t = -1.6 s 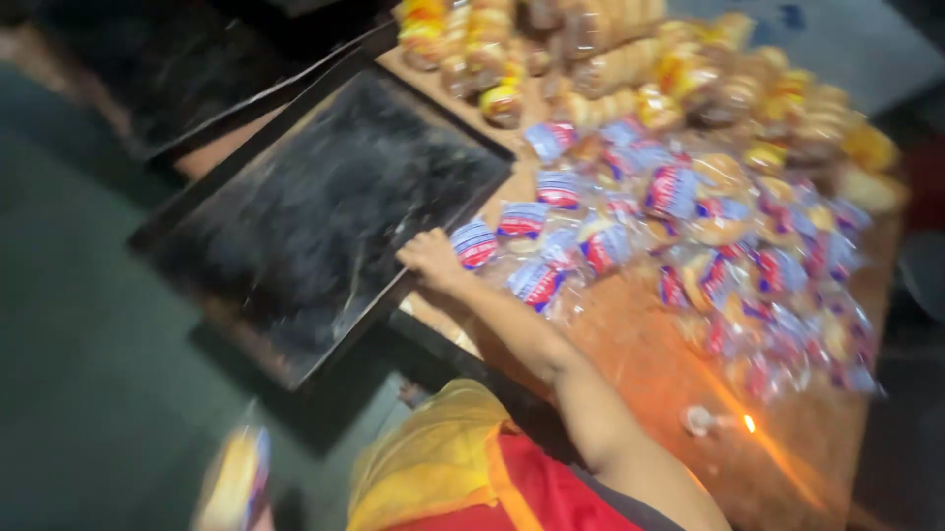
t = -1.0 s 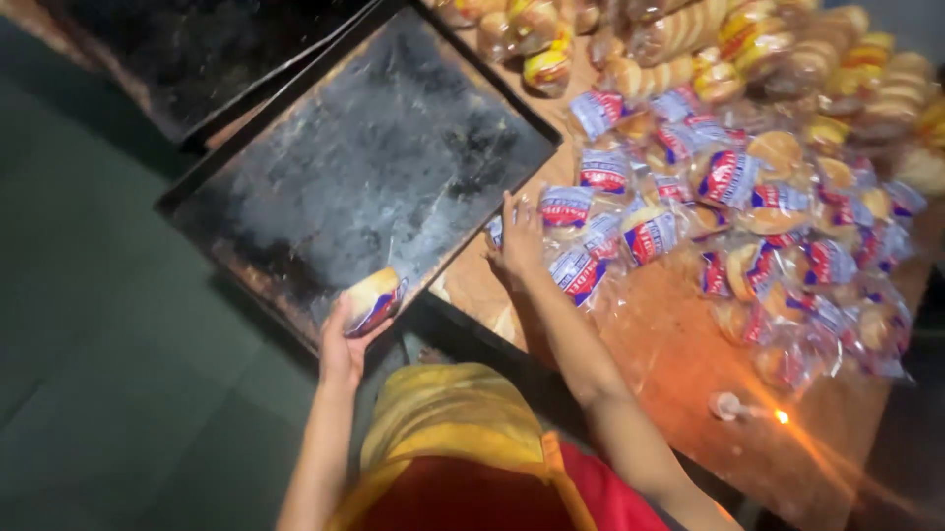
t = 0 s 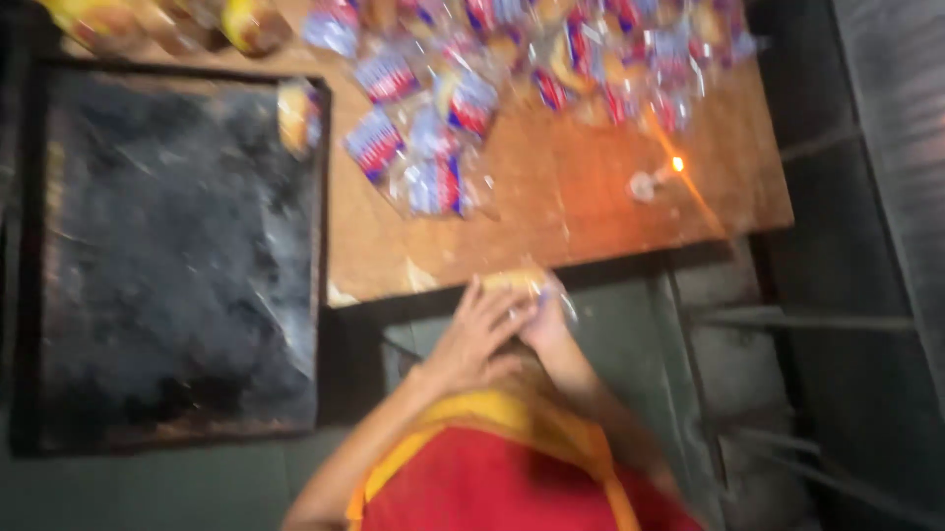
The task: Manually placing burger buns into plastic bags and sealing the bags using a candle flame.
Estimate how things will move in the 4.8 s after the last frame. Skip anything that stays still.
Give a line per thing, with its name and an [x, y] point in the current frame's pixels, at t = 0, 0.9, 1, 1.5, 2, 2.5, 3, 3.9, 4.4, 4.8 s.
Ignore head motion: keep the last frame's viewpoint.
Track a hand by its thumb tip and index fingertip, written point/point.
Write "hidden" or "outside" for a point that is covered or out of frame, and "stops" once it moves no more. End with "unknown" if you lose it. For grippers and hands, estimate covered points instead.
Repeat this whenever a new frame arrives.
bagged burger bun: [517, 292] [715, 252] [729, 241] [702, 213] [715, 195] [718, 199] [688, 186] [231, 116] stops
bagged burger bun: [437, 186] [437, 186] [437, 186] [437, 186] [437, 186] [437, 186] [437, 186] [433, 188] [658, 215] [686, 247]
left hand: [518, 358]/[523, 302] [664, 266]/[663, 238] [671, 262]/[676, 238] [670, 193]/[666, 196] [663, 173]/[663, 181] [653, 182]/[654, 188] [631, 193]/[615, 199] [492, 181]/[492, 170] [700, 195]/[691, 177] [710, 212]/[706, 207]
right hand: [541, 269]/[514, 270] [655, 258]/[662, 255] [665, 258]/[670, 251] [671, 191]/[666, 187] [667, 175]/[666, 182] [668, 179]/[663, 187] [629, 217]/[646, 210] [582, 245]/[576, 238] [678, 191]/[681, 184] [719, 212]/[726, 186]

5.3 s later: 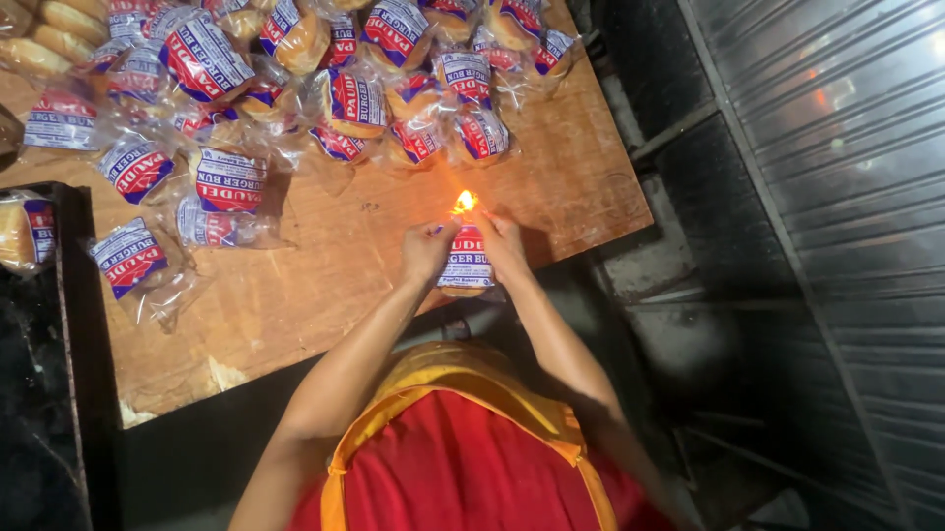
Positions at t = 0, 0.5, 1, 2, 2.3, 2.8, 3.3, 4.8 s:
bagged burger bun: [467, 260] [470, 258] [465, 255] [161, 305] outside stops
bagged burger bun: [130, 258] [130, 258] [130, 258] [130, 258] [130, 258] [155, 278] [391, 314] [466, 263]
left hand: [457, 221]/[459, 239] [458, 220]/[464, 230] [445, 228]/[449, 234] [67, 365]/[106, 320] [162, 296]/[166, 299] [160, 263]/[157, 260] [355, 303]/[336, 288] [454, 224]/[453, 227]
right hand: [477, 211]/[465, 218] [478, 213]/[466, 221] [467, 225]/[461, 227] [397, 288]/[395, 261] [389, 285]/[384, 275] [379, 299]/[374, 285] [396, 270]/[405, 275] [467, 221]/[463, 219]

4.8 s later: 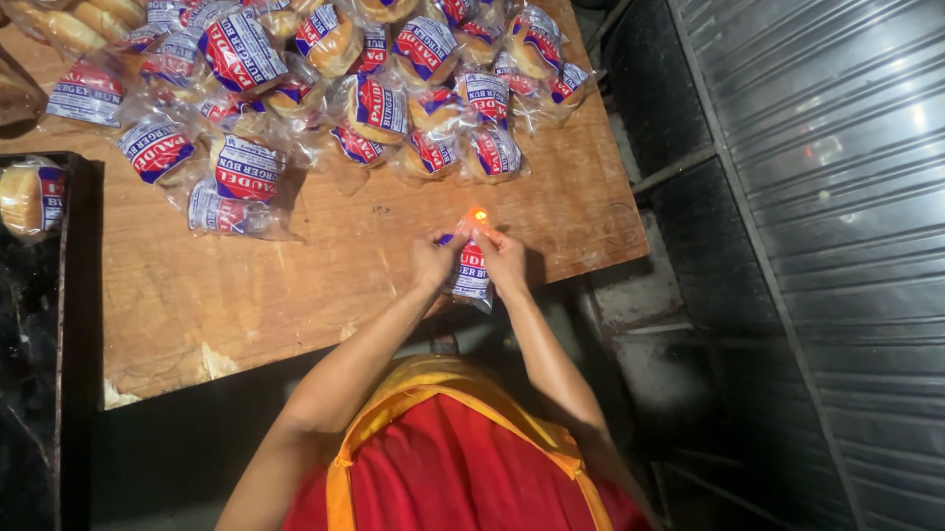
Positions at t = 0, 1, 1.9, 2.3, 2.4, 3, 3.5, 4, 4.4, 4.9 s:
bagged burger bun: [472, 273] [312, 271] outside stops
bagged burger bun: [224, 212] [224, 212] [281, 232] [374, 274] [377, 264] [401, 290] [471, 289] [483, 273] [477, 272] [472, 266]
bagged burger bun: [156, 150] [156, 150] [184, 195] [246, 300] stops
bagged burger bun: [248, 168] [248, 168] [266, 182] [301, 225] stops
left hand: [463, 234]/[463, 237] [241, 275]/[252, 260] [294, 246]/[210, 204] [381, 297]/[335, 243] [392, 289]/[342, 238] [396, 286]/[390, 265] [479, 257]/[472, 257] [478, 235]/[481, 247] [469, 234]/[474, 242] [457, 250]/[461, 255]
right hand: [476, 233]/[471, 231] [391, 298]/[399, 276] [415, 302]/[414, 292] [392, 287]/[400, 271] [386, 265]/[397, 249] [391, 296]/[396, 273] [485, 254]/[477, 253] [498, 230]/[484, 241] [487, 231]/[479, 236] [484, 248]/[474, 241]

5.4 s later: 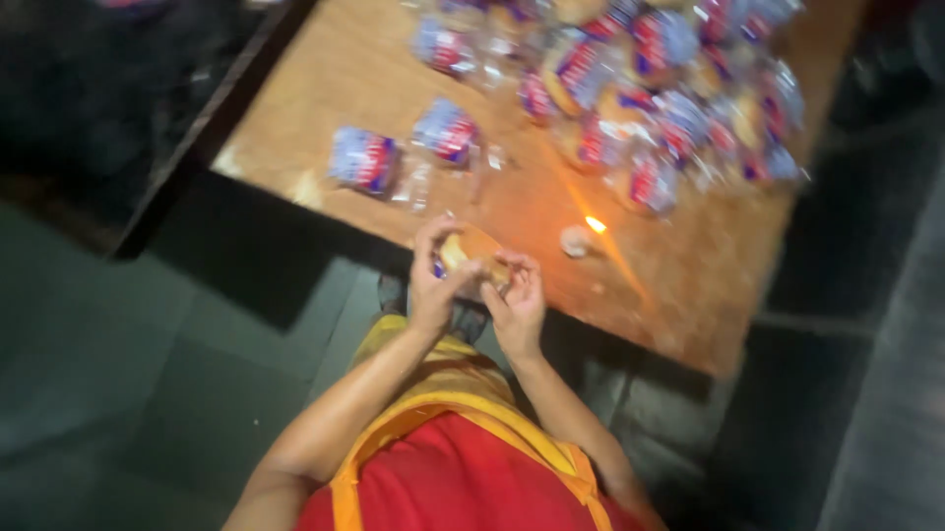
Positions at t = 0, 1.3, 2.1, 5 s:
bagged burger bun: [470, 258] outside stops
left hand: [474, 263]/[453, 234] outside outside outside
right hand: [484, 288]/[510, 261] outside outside unknown

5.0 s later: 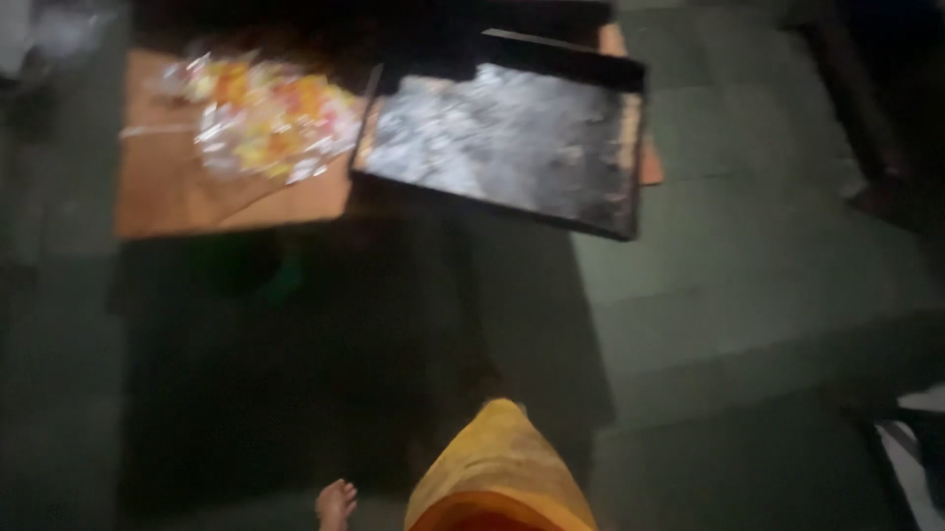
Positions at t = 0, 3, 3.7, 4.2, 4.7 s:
left hand: [336, 472]/[343, 465] outside outside outside outside

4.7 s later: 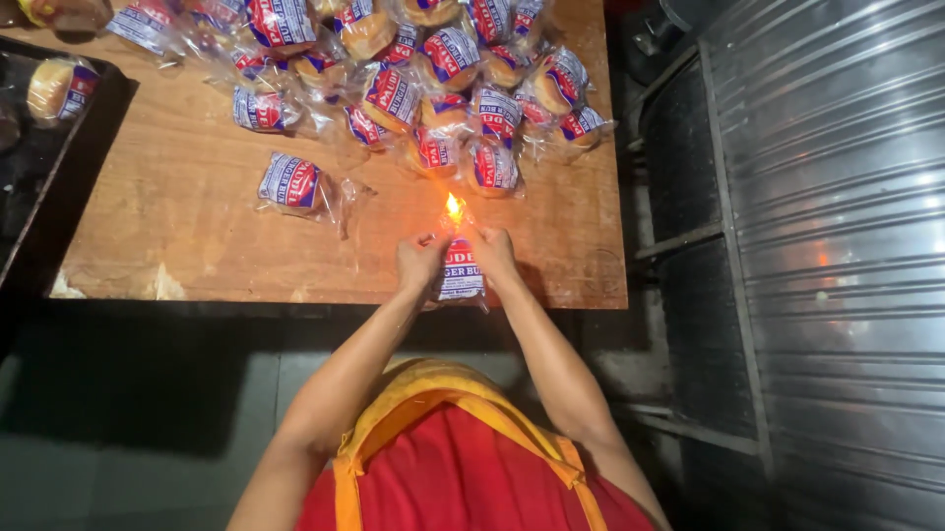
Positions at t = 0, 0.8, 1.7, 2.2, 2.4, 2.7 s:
bagged burger bun: [461, 271] [456, 269] [388, 268] [143, 183] [111, 161] [114, 138]
left hand: [449, 232]/[446, 240] [447, 229]/[448, 238] [399, 261]/[371, 248] [122, 246]/[119, 231] [102, 190]/[95, 181] [172, 165]/[121, 122]
right hand: [464, 224]/[456, 236] [464, 222]/[458, 238] [413, 282]/[421, 258] [359, 284]/[359, 270] [367, 288]/[367, 279] [394, 309]/[395, 303]

